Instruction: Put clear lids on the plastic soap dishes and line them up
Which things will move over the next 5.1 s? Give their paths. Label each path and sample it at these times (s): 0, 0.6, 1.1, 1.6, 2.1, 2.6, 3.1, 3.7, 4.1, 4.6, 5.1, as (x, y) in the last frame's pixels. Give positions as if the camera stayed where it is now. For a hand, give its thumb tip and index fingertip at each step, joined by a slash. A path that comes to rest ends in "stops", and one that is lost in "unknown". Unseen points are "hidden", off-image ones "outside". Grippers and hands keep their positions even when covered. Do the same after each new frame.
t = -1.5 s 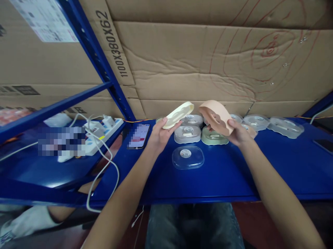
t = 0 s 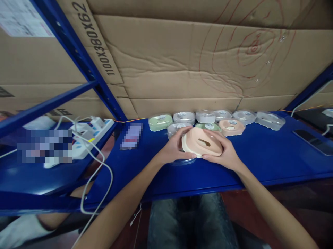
peach soap dish: (203, 142) (193, 140) (171, 122) (178, 128) (186, 140) (188, 142) (171, 137) (152, 152) (154, 152) (162, 140) (156, 139)
clear lid with sticker: (184, 160) (184, 160) (180, 155) (209, 145) (190, 137) (190, 139) (172, 133) (152, 148) (154, 148) (162, 137) (157, 135)
grey soap dish: (177, 130) (177, 130) (177, 130) (177, 130) (177, 130) (177, 130) (177, 130) (177, 130) (181, 150) (189, 150) (193, 141)
clear lid with sticker: (177, 127) (177, 127) (177, 127) (177, 127) (177, 127) (177, 127) (177, 127) (177, 127) (181, 147) (190, 147) (195, 138)
left hand: (196, 159)/(193, 128) (189, 135)/(193, 130) (169, 123)/(167, 113) (169, 119)/(177, 118) (180, 125)/(190, 127) (189, 136)/(189, 132) (167, 131)/(166, 127) (141, 146)/(139, 143) (158, 157)/(154, 144) (163, 145)/(162, 132) (193, 153)/(186, 123)
right hand: (202, 156)/(204, 130) (193, 153)/(193, 131) (191, 164)/(185, 148) (205, 155)/(207, 134) (189, 148)/(188, 128) (188, 152)/(188, 131) (194, 145)/(198, 122) (184, 151)/(181, 135) (183, 158)/(183, 141) (187, 155)/(191, 133) (191, 148)/(198, 127)

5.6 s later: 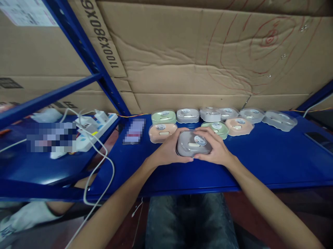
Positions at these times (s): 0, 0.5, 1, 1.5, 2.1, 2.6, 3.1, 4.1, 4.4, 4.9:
grey soap dish: (194, 145) (186, 136) (182, 128) (186, 132) (198, 144) (222, 132) (233, 149) (234, 148) (232, 145) (199, 148)
clear lid with sticker: (195, 142) (226, 140) (205, 153) (196, 147) hidden hidden (197, 140) (197, 140) hidden hidden
cream soap dish tray: hidden hidden hidden hidden hidden (194, 141) (201, 155) (203, 164) (198, 150) (182, 148)
left hand: (193, 162)/(191, 130) (186, 147)/(180, 125) (183, 138)/(174, 121) (187, 146)/(180, 122) (195, 162)/(192, 129) (195, 155)/(189, 129) (199, 171)/(198, 150) (200, 181)/(201, 161) (200, 169)/(195, 133) (199, 168)/(193, 125)
right hand: (193, 158)/(192, 133) (224, 151)/(223, 129) (203, 164)/(200, 144) (193, 152)/(196, 140) (199, 155)/(197, 136) (227, 139)/(223, 126) (233, 160)/(233, 138) (233, 156)/(231, 141) (228, 159)/(228, 135) (200, 162)/(199, 141)

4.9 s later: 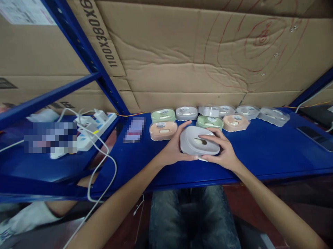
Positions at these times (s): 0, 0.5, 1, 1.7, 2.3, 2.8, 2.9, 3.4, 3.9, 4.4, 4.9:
grey soap dish: (200, 141) (196, 139) (197, 139) (201, 137) (193, 138) (175, 121) (175, 122) (179, 125) (187, 133) stops
clear lid with sticker: hidden hidden hidden hidden hidden (195, 140) (195, 141) (209, 144) (188, 130) (189, 131) (190, 132)
cream soap dish tray: (183, 144) hidden hidden (181, 135) hidden hidden hidden hidden hidden hidden hidden
left hand: (200, 162)/(193, 121) (190, 134)/(191, 130) (190, 133)/(193, 132) (182, 127)/(188, 127) (191, 137)/(188, 130) (172, 122)/(168, 116) (169, 120)/(167, 116) (167, 119)/(171, 117) (176, 122)/(182, 122) (184, 128)/(184, 126) (184, 130)/(183, 126)
right hand: (200, 157)/(199, 137) (195, 152)/(195, 134) (196, 151)/(197, 133) (196, 150)/(200, 130) (192, 154)/(195, 130) (199, 150)/(196, 134) (198, 154)/(196, 139) (210, 151)/(207, 134) (188, 141)/(188, 123) (190, 145)/(189, 126) (189, 147)/(187, 126)

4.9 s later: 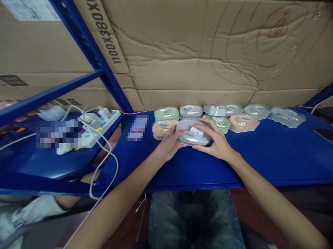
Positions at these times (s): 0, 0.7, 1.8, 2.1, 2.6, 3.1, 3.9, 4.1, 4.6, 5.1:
peach soap dish: (163, 129) (163, 129) (163, 129) (156, 130) (153, 130) (159, 129) stops
clear lid with sticker: (164, 127) (164, 127) (164, 127) (156, 127) (154, 127) (158, 126) stops
grey soap dish: (194, 133) (196, 136) (195, 141) (192, 137) (188, 132) (191, 131) (191, 127) stops
clear lid with sticker: (195, 131) (196, 133) (194, 137) (192, 134) (188, 128) (191, 127) (191, 124) stops
green soap dish: (220, 124) (220, 124) (220, 124) (220, 124) (220, 124) (213, 124) (219, 145) (216, 146) (217, 145) (213, 142)
clear lid with sticker: (219, 120) (219, 120) (219, 120) (219, 120) (219, 120) (214, 121) (221, 142) (219, 144) (219, 142) (240, 134)
left hand: (188, 130)/(187, 125) (189, 128)/(190, 128) (187, 138)/(192, 128) (186, 136)/(187, 125) (182, 134)/(183, 124) (184, 136)/(183, 124) (199, 144)/(198, 125) (213, 163)/(216, 132) (213, 161)/(209, 127) (206, 154)/(205, 129)
right hand: (193, 147)/(191, 126) (193, 149)/(192, 124) (192, 151)/(189, 129) (193, 145)/(190, 131) (191, 140)/(186, 124) (209, 131)/(214, 114) (214, 156)/(217, 138) (212, 157)/(212, 137) (214, 159)/(214, 136) (237, 142)/(237, 128)

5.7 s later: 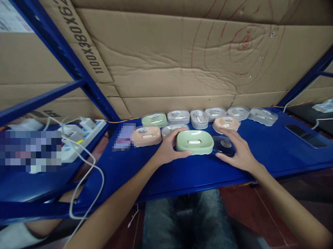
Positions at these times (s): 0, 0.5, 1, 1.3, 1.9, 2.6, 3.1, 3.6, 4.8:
green soap dish: (195, 142) (195, 143) (211, 129) (233, 129) (197, 146) (195, 150) (193, 153) stops
clear lid with sticker: (223, 145) (220, 148) (220, 148) (220, 148) (220, 148) (220, 148) (222, 147) (204, 147) (193, 151)
cream soap dish tray: hidden hidden (195, 148) (196, 151) (179, 145) hidden hidden hidden hidden
left hand: (192, 154)/(188, 131) (194, 156)/(189, 132) (195, 161)/(192, 133) (195, 164)/(194, 138) (195, 160)/(192, 130) (189, 148)/(193, 141) (188, 149)/(191, 144) (187, 137)/(192, 142) (192, 146)/(192, 144)
right hand: (214, 154)/(216, 130) (199, 151)/(194, 141) (226, 130)/(212, 126) (247, 128)/(228, 126) (201, 159)/(196, 143) (198, 167)/(191, 150) (221, 156)/(217, 139) (202, 160)/(201, 138) (194, 161)/(192, 143)

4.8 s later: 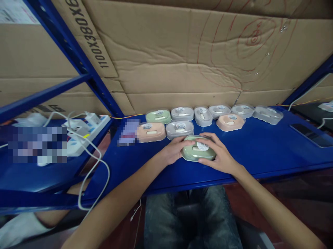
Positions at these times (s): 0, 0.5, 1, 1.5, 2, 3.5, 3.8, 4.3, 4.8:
green soap dish: (199, 149) (203, 145) (212, 130) (206, 130) stops
clear lid with sticker: (200, 147) (204, 143) (212, 127) (207, 127) stops
peach soap dish: (231, 122) (231, 122) (231, 122) (231, 122) (232, 125) (213, 157) (211, 157) (208, 152) (206, 147)
clear lid with sticker: (231, 120) (231, 120) (231, 120) (231, 120) (233, 122) (210, 150) (235, 137) (241, 141) (243, 141)
left hand: (197, 142)/(197, 140) (200, 141)/(198, 133) (198, 139)/(196, 141) (198, 140)/(196, 141) (198, 140)/(196, 142) (196, 135)/(207, 141) (199, 144)/(204, 140) (197, 139)/(201, 137) (190, 130)/(203, 135)
right hand: (200, 157)/(197, 139) (212, 137)/(209, 131) (221, 122)/(221, 124) (213, 125)/(215, 129) (230, 133)/(235, 120) (208, 163)/(206, 140) (229, 144)/(232, 126) (230, 149)/(234, 131) (205, 155)/(200, 141)

